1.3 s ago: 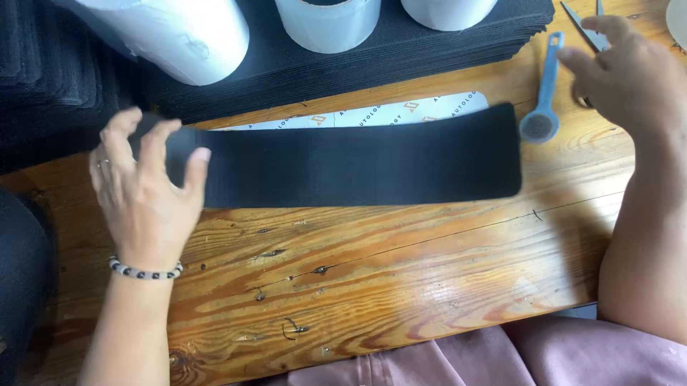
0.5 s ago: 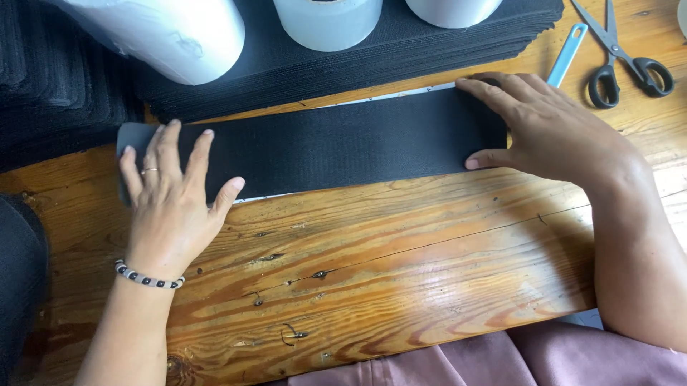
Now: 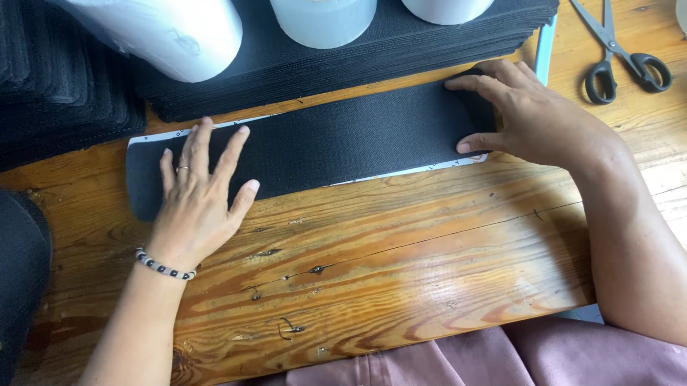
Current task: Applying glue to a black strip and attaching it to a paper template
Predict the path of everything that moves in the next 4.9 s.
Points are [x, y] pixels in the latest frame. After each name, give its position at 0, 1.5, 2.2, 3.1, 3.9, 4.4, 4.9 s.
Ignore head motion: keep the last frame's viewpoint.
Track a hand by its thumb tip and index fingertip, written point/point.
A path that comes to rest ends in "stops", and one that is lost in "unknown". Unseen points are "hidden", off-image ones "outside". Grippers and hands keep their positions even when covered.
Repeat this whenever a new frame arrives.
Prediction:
black fabric strip: [313, 146] [290, 164] [280, 170] [272, 173] stops
light blue brush: [543, 59] [543, 59] [543, 59] [543, 59] [537, 93] [476, 115] [490, 122]
white printed paper template: [311, 145] [290, 163] [284, 168] [271, 173] stops
left hand: [253, 186]/[243, 129] [297, 209]/[290, 143] [374, 211]/[375, 140] [384, 199]/[397, 149] stops
right hand: [463, 152]/[449, 85] [461, 142]/[444, 94] [457, 141]/[433, 100] [584, 22]/[600, 18] [556, 91]/[553, 82] [492, 107]/[487, 113] [502, 101]/[492, 122]

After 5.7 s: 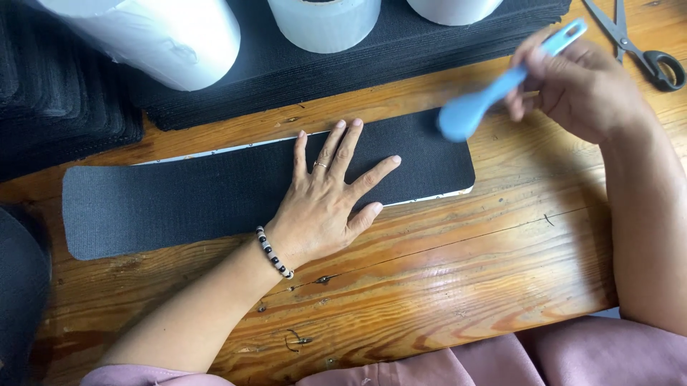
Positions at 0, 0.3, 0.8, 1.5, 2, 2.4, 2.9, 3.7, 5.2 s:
light blue brush: [507, 84] [503, 100] [502, 133] [503, 74] [518, 132] [520, 134] [518, 135] [530, 114] [576, 85]
left hand: [378, 209]/[398, 157] [379, 208]/[398, 158] [379, 209]/[397, 157] [380, 208]/[399, 158] [380, 207]/[396, 157] [377, 206]/[394, 158] [378, 207]/[396, 158] [378, 200]/[382, 138] [383, 204]/[396, 155]
right hand: [532, 56]/[519, 70] [527, 72]/[510, 84] [512, 110]/[501, 127] [533, 42]/[514, 55] [532, 108]/[515, 128] [535, 113]/[520, 130] [532, 114]/[517, 131] [504, 100]/[479, 105] outside/[572, 57]

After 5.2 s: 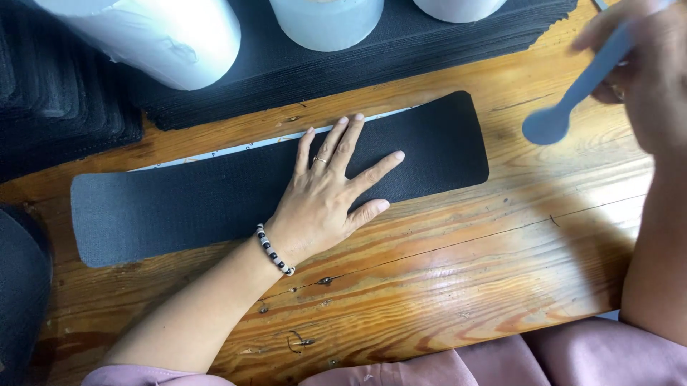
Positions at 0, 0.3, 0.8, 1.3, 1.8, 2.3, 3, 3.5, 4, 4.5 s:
black fabric strip: [281, 184] [281, 184] [281, 182] [287, 181] [296, 179] [303, 178] [315, 177] stops
light blue brush: [585, 84] [489, 143] [504, 127] [503, 131] [499, 135] [490, 133] [498, 73] [503, 73] [505, 78] [496, 84]
white printed paper template: [279, 178] [280, 178] [282, 177] [287, 178] [296, 177] [303, 176] [314, 175] stops
left hand: [386, 204]/[401, 154] [387, 204]/[401, 153] [389, 205]/[390, 145] stops
right hand: outside/[581, 54] [510, 98]/[496, 113] [522, 69]/[510, 97] [515, 75]/[506, 102] [514, 77]/[500, 110] [515, 76]/[498, 107] [555, 30]/[523, 45] [562, 24]/[528, 45] [557, 29]/[527, 52] [549, 32]/[517, 59]

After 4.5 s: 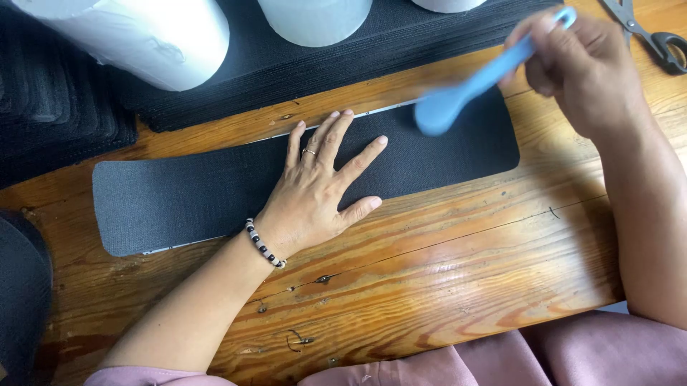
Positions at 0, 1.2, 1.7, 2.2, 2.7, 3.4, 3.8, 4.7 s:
black fabric strip: [308, 176] [308, 175] [311, 171] [318, 169] [326, 171] [332, 167] [335, 165] [343, 162]
light blue brush: [489, 74] [466, 96] [458, 85] [478, 76] [468, 79] [479, 78] [471, 133] [455, 140]
white printed paper template: [308, 175] [308, 175] [311, 170] [318, 168] [324, 167] [332, 166] [335, 164] [343, 161]
left hand: [379, 200]/[385, 141] [378, 200]/[384, 141] [380, 201]/[383, 139] [376, 201]/[382, 137] [381, 203]/[385, 140] [376, 202]/[372, 132] [377, 200]/[372, 132] [379, 198]/[363, 130]
right hand: [542, 19]/[510, 48] [506, 47]/[483, 68] [501, 42]/[477, 59] [521, 36]/[498, 56] [505, 48]/[486, 64] [529, 32]/[496, 54] [498, 76]/[478, 107] [474, 79]/[461, 116]

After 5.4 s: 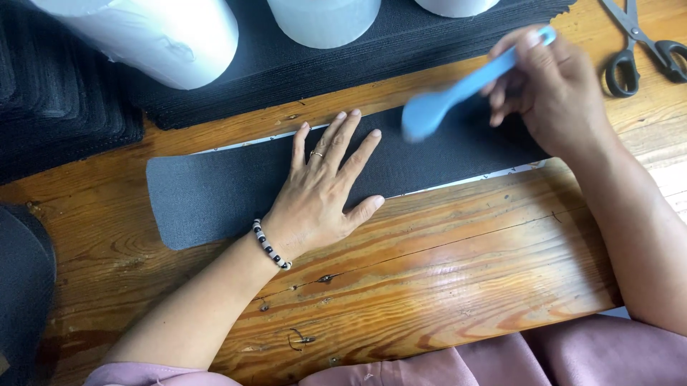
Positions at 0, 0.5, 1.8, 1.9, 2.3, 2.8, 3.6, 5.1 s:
black fabric strip: [359, 159] [365, 157] [387, 152] [389, 150] [396, 149] [410, 148] [425, 139] [431, 120]
light blue brush: [473, 84] [473, 80] [465, 94] [456, 137] [472, 80] [464, 70] [447, 97] [451, 93]
white printed paper template: [359, 159] [365, 157] [381, 154] [382, 154] [386, 152] [390, 152] [393, 150] [399, 141]
left hand: [382, 200]/[378, 133] [381, 201]/[375, 132] [381, 199]/[374, 131] [381, 201]/[373, 132] [376, 199]/[368, 130] [380, 199]/[368, 129] [381, 197]/[351, 119] [378, 189]/[345, 113]
right hand: [523, 36]/[496, 56] [523, 36]/[495, 55] [508, 44]/[488, 69] [480, 78]/[464, 110] [531, 31]/[497, 53] [521, 32]/[491, 46] [492, 62]/[465, 76] [493, 51]/[469, 77]

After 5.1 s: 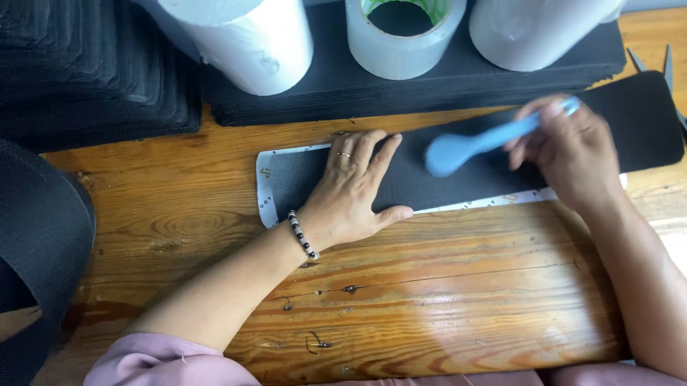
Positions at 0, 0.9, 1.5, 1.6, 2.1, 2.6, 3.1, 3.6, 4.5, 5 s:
black fabric strip: [478, 158] [478, 165] [489, 163] [491, 162] [493, 164] [483, 167] [481, 168] [483, 176] [485, 175] [492, 171]
light blue brush: [497, 136] [515, 118] [471, 136] [480, 127] [488, 114] [458, 172] [451, 178] [457, 165] [451, 167] [444, 172]
white printed paper template: [442, 172] [450, 172] [450, 172] [450, 172] [450, 172] [450, 172] [450, 172] [452, 170] [455, 170] [468, 171]
left hand: [416, 213]/[397, 138] [409, 213]/[403, 144] [412, 215]/[405, 137] [413, 214]/[405, 137] [389, 222]/[384, 141] [350, 225]/[333, 147] [348, 228]/[327, 147] [345, 220]/[327, 148] [347, 222]/[336, 159] [353, 229]/[333, 155]
right hand: [545, 106]/[517, 124] [576, 97]/[545, 102] [516, 100]/[492, 118] [535, 97]/[509, 111] [546, 89]/[513, 99] [491, 125]/[472, 150] [482, 133]/[463, 156] [494, 122]/[472, 146] [487, 126]/[465, 146] [481, 131]/[458, 152]

